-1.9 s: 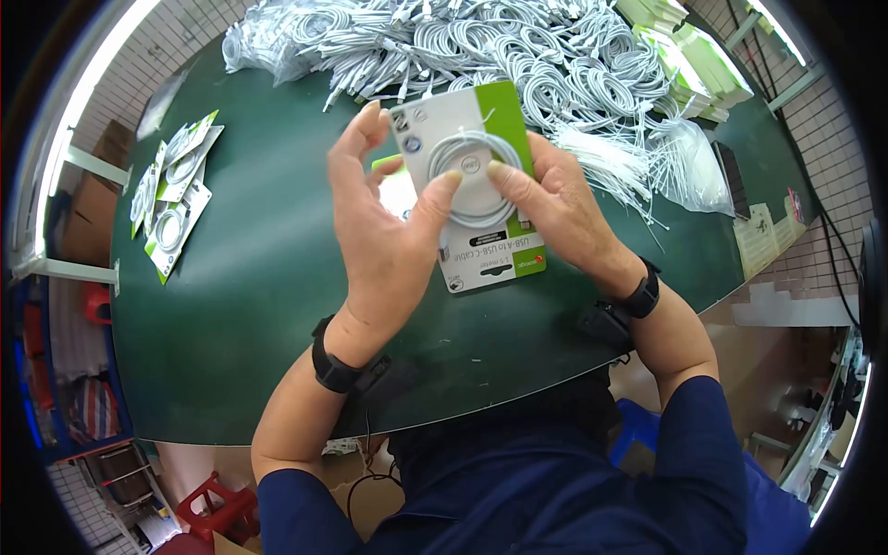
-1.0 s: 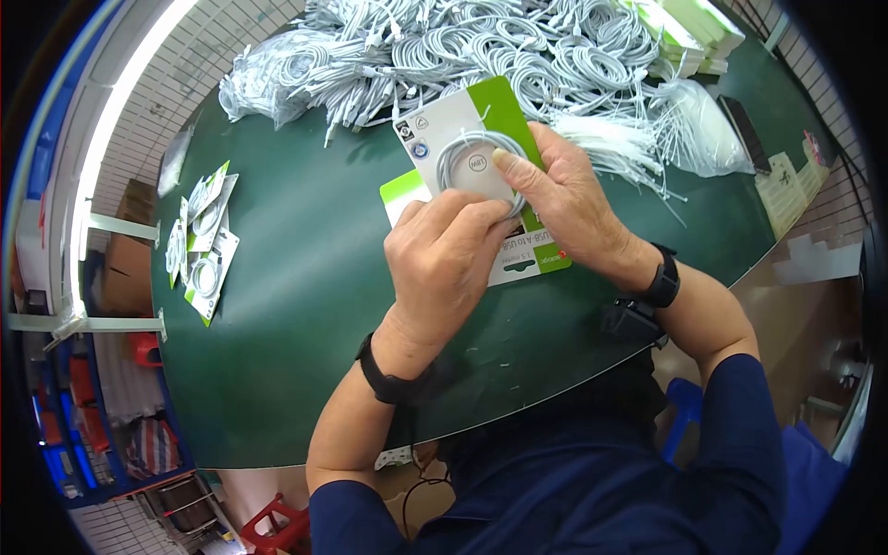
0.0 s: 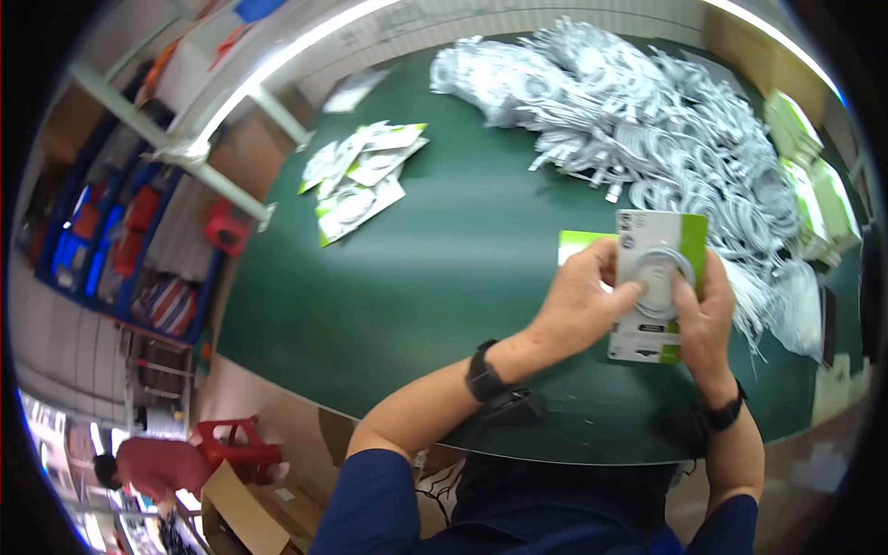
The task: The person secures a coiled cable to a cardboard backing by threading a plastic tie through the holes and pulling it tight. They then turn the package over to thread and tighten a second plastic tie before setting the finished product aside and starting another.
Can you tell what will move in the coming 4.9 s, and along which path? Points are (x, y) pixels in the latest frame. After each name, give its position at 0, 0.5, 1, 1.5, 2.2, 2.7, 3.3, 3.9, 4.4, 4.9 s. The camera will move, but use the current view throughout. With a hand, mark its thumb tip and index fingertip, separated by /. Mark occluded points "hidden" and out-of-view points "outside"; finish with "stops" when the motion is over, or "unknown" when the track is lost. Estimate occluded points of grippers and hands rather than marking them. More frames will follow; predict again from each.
green and white card with coiled cable attached: (656, 286) (392, 132) (413, 181) stops
coiled white USB cable: hidden hidden hidden hidden (648, 190) (670, 262) (652, 263) (612, 323) (658, 268) (666, 259)
left hand: (637, 285)/(634, 253) (352, 161)/(368, 154) (622, 195)/(629, 169) (636, 161)/(652, 153) (639, 228)/(653, 212) (639, 287)/(670, 278) (615, 231)/(643, 233) (606, 319)/(618, 298) (641, 285)/(650, 199) (660, 313)/(695, 290)
right hand: (678, 276)/(678, 243) (663, 282)/(660, 250) (663, 278)/(667, 291) (666, 288)/(676, 303) (702, 257)/(675, 249) (699, 258)/(676, 262) (690, 259)/(655, 259) (635, 330)/(632, 351) (681, 266)/(663, 300) (701, 260)/(682, 235)

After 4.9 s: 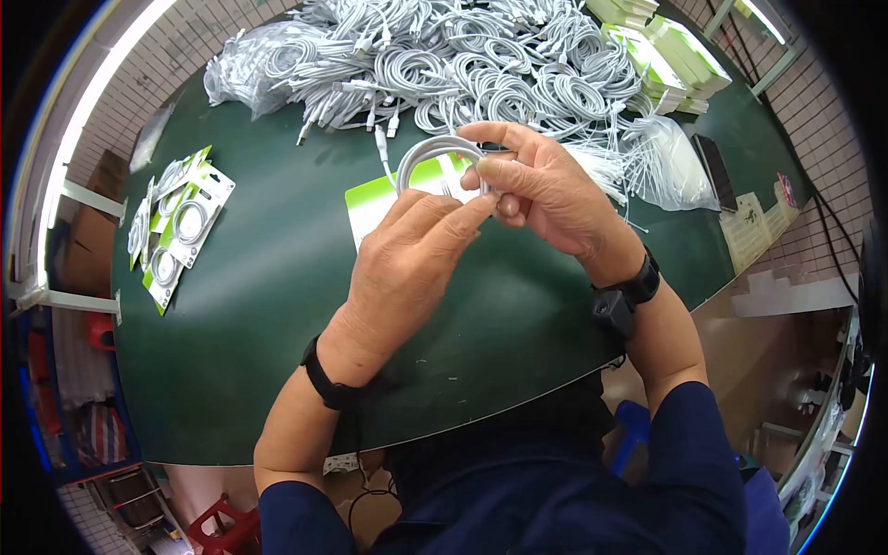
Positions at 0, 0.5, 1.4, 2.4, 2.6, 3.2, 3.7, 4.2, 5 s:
coiled white USB cable: (443, 175) (414, 177) (451, 181) (481, 124) (484, 118) (424, 196) (401, 241) (413, 225) (413, 229)
green and white backing card: (409, 198) (409, 198) (409, 198) (427, 204) (423, 205) (417, 215) (390, 303) (403, 252) (417, 242)
left hand: (466, 237)/(492, 195) (440, 221)/(450, 205) (445, 236)/(465, 228) (406, 203)/(413, 173) (376, 185)/(393, 164) (410, 270)/(405, 262) (373, 293)/(420, 289) (409, 279)/(429, 243) (402, 224)/(408, 215)
right hand: (486, 157)/(463, 138) (466, 212)/(455, 137) (485, 220)/(481, 198) (500, 156)/(498, 137) (504, 151)/(502, 130) (439, 233)/(438, 218) (430, 283)/(426, 270) (445, 268)/(438, 255) (435, 278)/(422, 252)

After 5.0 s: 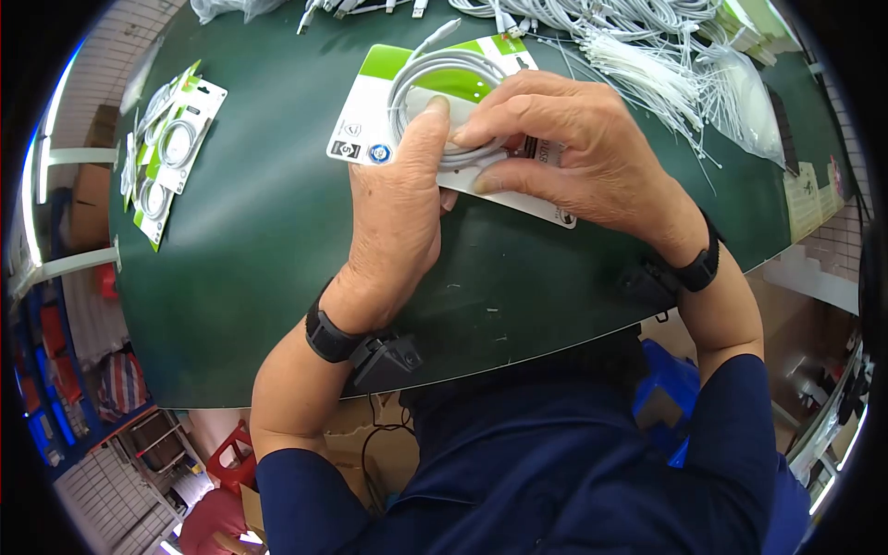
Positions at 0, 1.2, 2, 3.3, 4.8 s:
coiled white USB cable: (451, 110) (427, 107) (372, 96) hidden hidden
green and white backing card: (455, 130) (448, 120) (397, 102) (573, 308) (574, 321)
white plastic zip tie: hidden hidden (559, 78) (643, 100) (587, 222)
left hand: (436, 103)/(443, 95) (413, 98)/(412, 86) (360, 91)/(353, 84) (518, 309)/(573, 280) (529, 302)/(571, 270)
right hand: (482, 178)/(466, 140) (530, 124)/(510, 81) (568, 84)/(583, 84) (606, 122)/(583, 90) (549, 263)/(544, 247)

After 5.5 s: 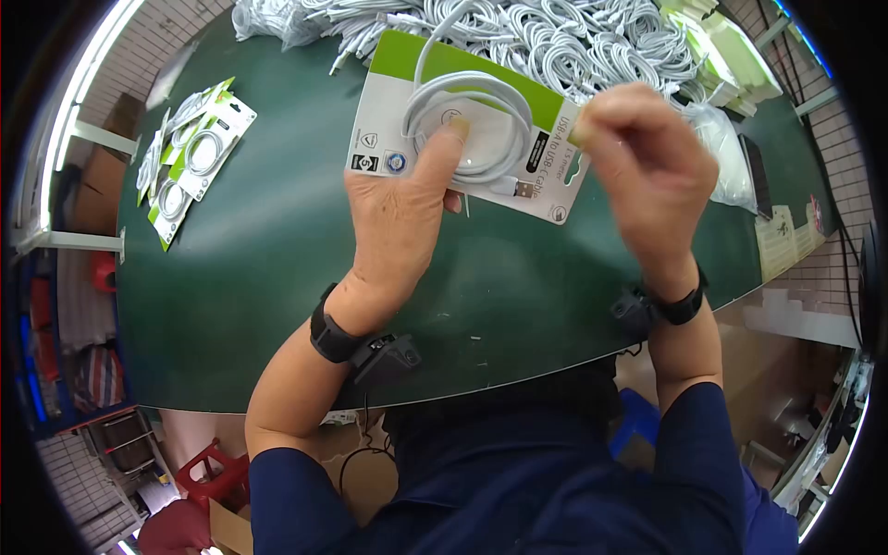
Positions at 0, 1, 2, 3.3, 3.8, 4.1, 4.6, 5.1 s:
coiled white USB cable: (468, 128) (467, 101) (494, 108) (488, 99) (499, 109) (499, 115) (490, 103) (487, 100)
green and white backing card: (469, 129) (470, 100) (491, 102) (489, 99) (497, 109) (494, 109) (477, 96) (475, 93)
white plastic zip tie: (466, 204) (476, 202) (510, 192) (498, 221) (532, 94) (526, 105) (503, 183) (504, 183)
left hand: (460, 128)/(446, 107) (462, 97)/(453, 93) (480, 112)/(464, 84) (470, 102)/(442, 70) (484, 114)/(476, 98) (484, 122)/(479, 109) (479, 109)/(471, 95) (473, 107)/(466, 94)
right hand: (572, 134)/(582, 108) (488, 214)/(480, 214) (505, 170)/(504, 162) (490, 199)/(500, 189) (526, 133)/(521, 112) (528, 157)/(507, 126) (523, 195)/(505, 178) (522, 186)/(513, 171)

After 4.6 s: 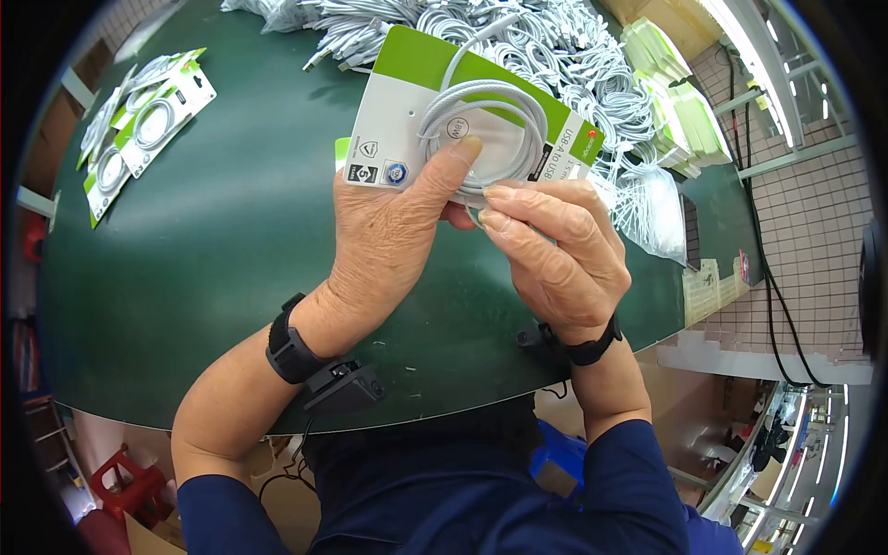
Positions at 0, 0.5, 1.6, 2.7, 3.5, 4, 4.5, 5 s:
coiled white USB cable: (483, 139) (481, 136) (497, 152) (526, 190) (465, 206) (455, 203) (451, 189) (435, 216)
green and white backing card: (472, 129) (471, 126) (488, 147) (525, 184) (492, 201) (488, 197) (471, 186) (454, 213)
white plastic zip tie: (479, 221) (479, 220) (483, 207) (491, 237) (522, 150) hidden hidden hidden
left hand: (473, 143)/(463, 126) (469, 140)/(459, 124) (478, 170)/(468, 154) (512, 196)/(498, 151) (472, 217)/(468, 177) (471, 216)/(459, 169) (437, 194)/(372, 109) (414, 216)/(437, 159)
right hand: (491, 235)/(487, 217) (491, 225)/(495, 212) (494, 206)/(495, 192) (530, 246)/(517, 211) (525, 169)/(516, 173) (602, 150)/(558, 144) (525, 184)/(517, 154) (491, 200)/(487, 169)

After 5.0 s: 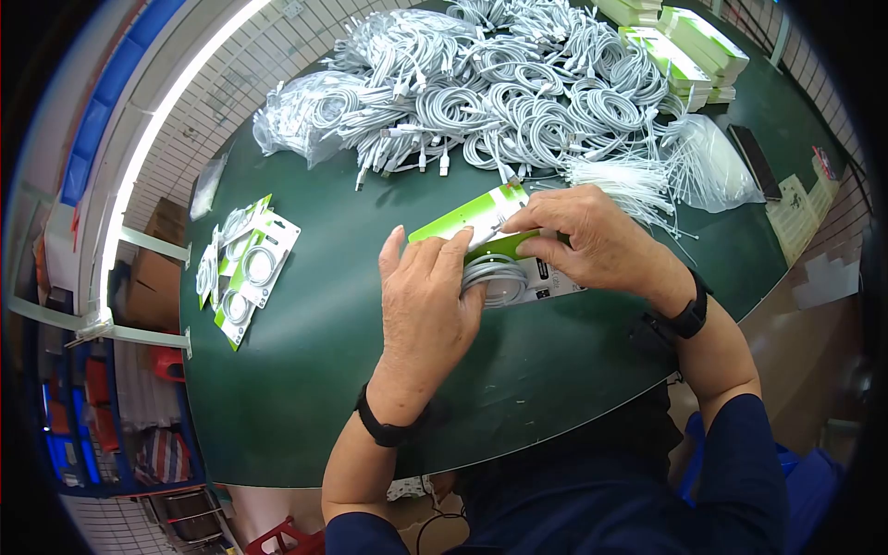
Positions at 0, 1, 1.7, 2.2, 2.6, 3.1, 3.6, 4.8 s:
coiled white USB cable: (486, 279) (490, 272) (496, 268) (497, 267) (519, 292) (521, 295) (530, 294) (536, 295)
green and white backing card: (499, 271) (499, 265) (504, 261) (503, 262) (528, 284) (529, 286) (537, 284) (542, 288)
white plastic zip tie: hidden hidden hidden hidden (559, 192) (557, 197) (548, 189) (538, 222)
left hand: (475, 282)/(469, 235) (469, 282)/(482, 236) (475, 273)/(479, 258) (472, 272)/(476, 262) (494, 296)/(500, 287) (495, 299)/(502, 290) (502, 296)/(510, 289) (506, 300)/(516, 292)
right hand: (523, 249)/(507, 226) (525, 260)/(526, 247) (527, 255)/(532, 246) (531, 251)/(529, 236) (589, 212)/(591, 196) (577, 196)/(586, 193) (559, 193)/(568, 190) (528, 208)/(533, 214)

